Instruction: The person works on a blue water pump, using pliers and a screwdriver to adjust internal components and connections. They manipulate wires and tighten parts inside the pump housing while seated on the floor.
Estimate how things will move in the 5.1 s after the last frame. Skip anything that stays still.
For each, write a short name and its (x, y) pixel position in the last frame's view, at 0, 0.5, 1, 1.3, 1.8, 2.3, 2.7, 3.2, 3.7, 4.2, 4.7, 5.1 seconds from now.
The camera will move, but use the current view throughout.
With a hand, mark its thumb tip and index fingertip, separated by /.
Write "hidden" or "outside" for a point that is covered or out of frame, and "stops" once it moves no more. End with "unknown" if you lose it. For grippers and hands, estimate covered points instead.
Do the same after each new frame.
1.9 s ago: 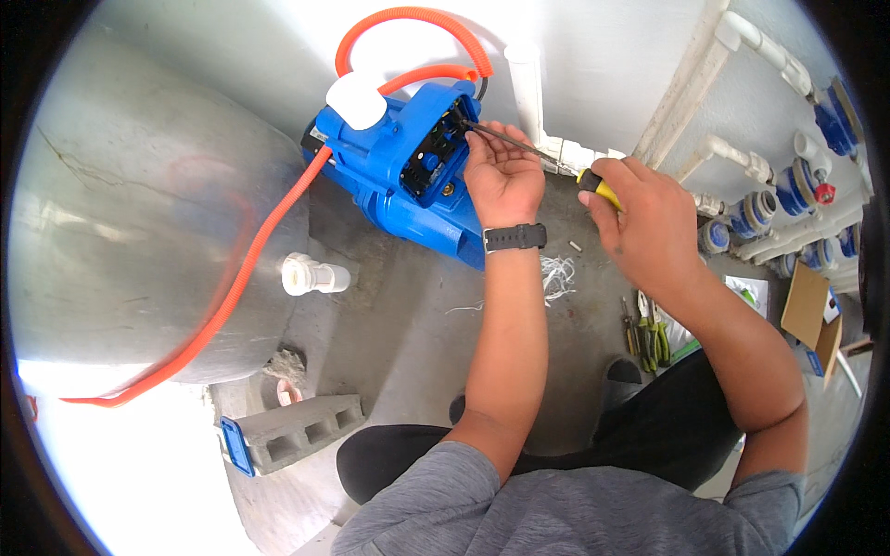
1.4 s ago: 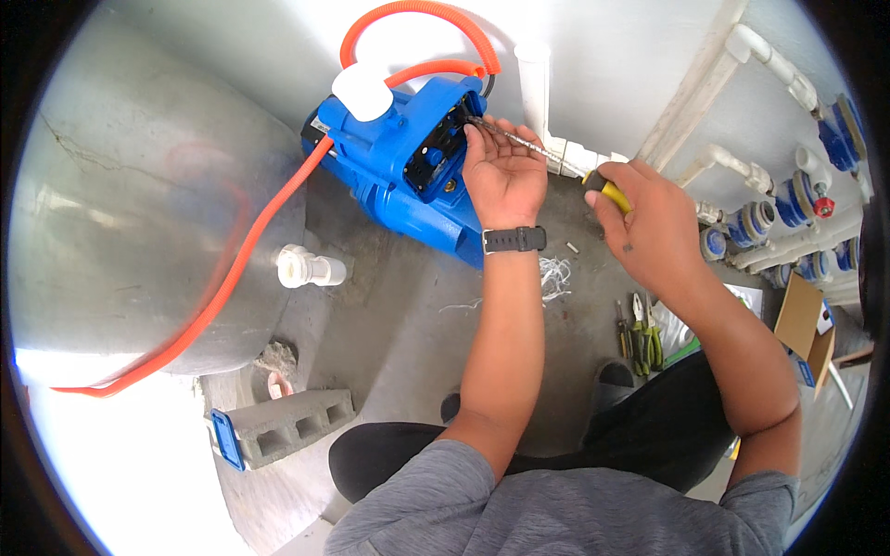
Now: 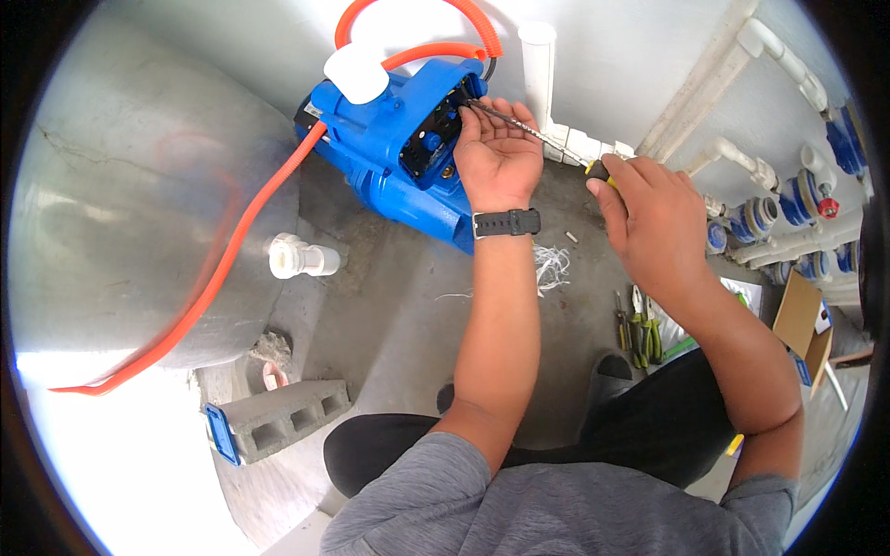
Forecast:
yellow and black screwdriver: (592, 168) (594, 174) (595, 175) (596, 169) (594, 174) (596, 167) (596, 167) (611, 163) (680, 337) hidden hidden hidden
left hand: (456, 109)/(475, 106) (459, 109)/(476, 104) (458, 106)/(477, 103) (458, 109)/(478, 105) (460, 107)/(480, 103) (471, 118)/(493, 114) (469, 120)/(489, 108) (483, 118)/(501, 114) (580, 156)/(596, 160) (610, 277)/(628, 292) (545, 279)/(529, 276) (521, 327)/(499, 320)
right hand: (595, 189)/(613, 170) (596, 173)/(599, 181) (598, 166)/(598, 192) (604, 186)/(612, 163) (603, 171)/(605, 191) (600, 184)/(607, 161) (598, 176)/(614, 178) (620, 172)/(635, 179) (673, 347)/(685, 339) (621, 297)/(613, 291) (589, 289)/(550, 301) (630, 234)/(641, 235)

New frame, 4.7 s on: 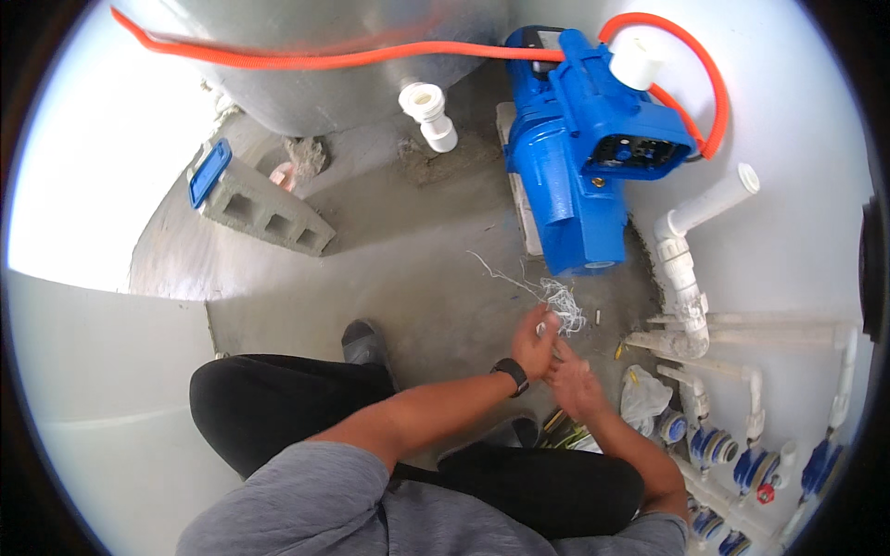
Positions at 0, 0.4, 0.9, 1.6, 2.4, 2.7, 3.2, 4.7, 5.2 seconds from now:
blue water pump: (577, 150) (577, 150) (577, 150) (577, 150) (577, 150) (577, 150) (577, 150) (564, 160) (561, 163)
long orange corrugated conduit: (403, 50) (403, 50) (382, 57) (430, 22) (449, 48) stops
left hand: (560, 323)/(548, 309) (512, 335)/(502, 313) (500, 56)/(498, 33) (526, 29)/(519, 20) outside outside (521, 131)/(498, 143) (507, 183)/(547, 188) unknown
right hand: (583, 362)/(547, 340) (662, 356)/(663, 365) (755, 126)/(751, 112) (616, 305)/(629, 293) (540, 287)/(579, 284) (553, 281)/(557, 285) (586, 262)/(550, 261) (615, 284)/(587, 253) (604, 267)/(580, 237)

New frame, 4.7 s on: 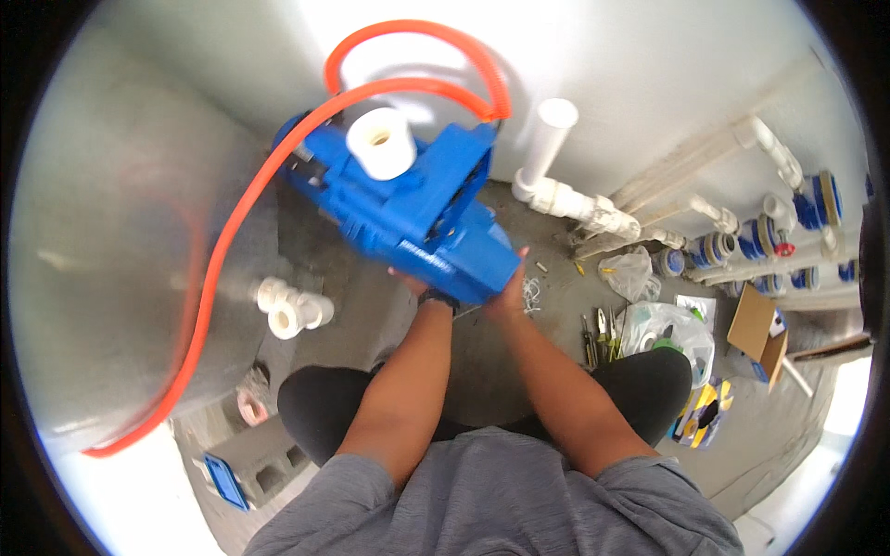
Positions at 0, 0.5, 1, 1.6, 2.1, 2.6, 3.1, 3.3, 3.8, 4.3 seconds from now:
blue water pump: (403, 206) (403, 214) (400, 197) (423, 190) (419, 193) (408, 197) (403, 191) (403, 184) (404, 195) (428, 218)
right hand: (529, 247)/(487, 242) (508, 242)/(471, 239) (513, 228)/(482, 227) (522, 234)/(493, 229) (517, 233)/(490, 228) (523, 226)/(497, 225) (516, 226)/(493, 222) (515, 228)/(491, 222) (516, 231)/(488, 227) (504, 314)/(486, 323)

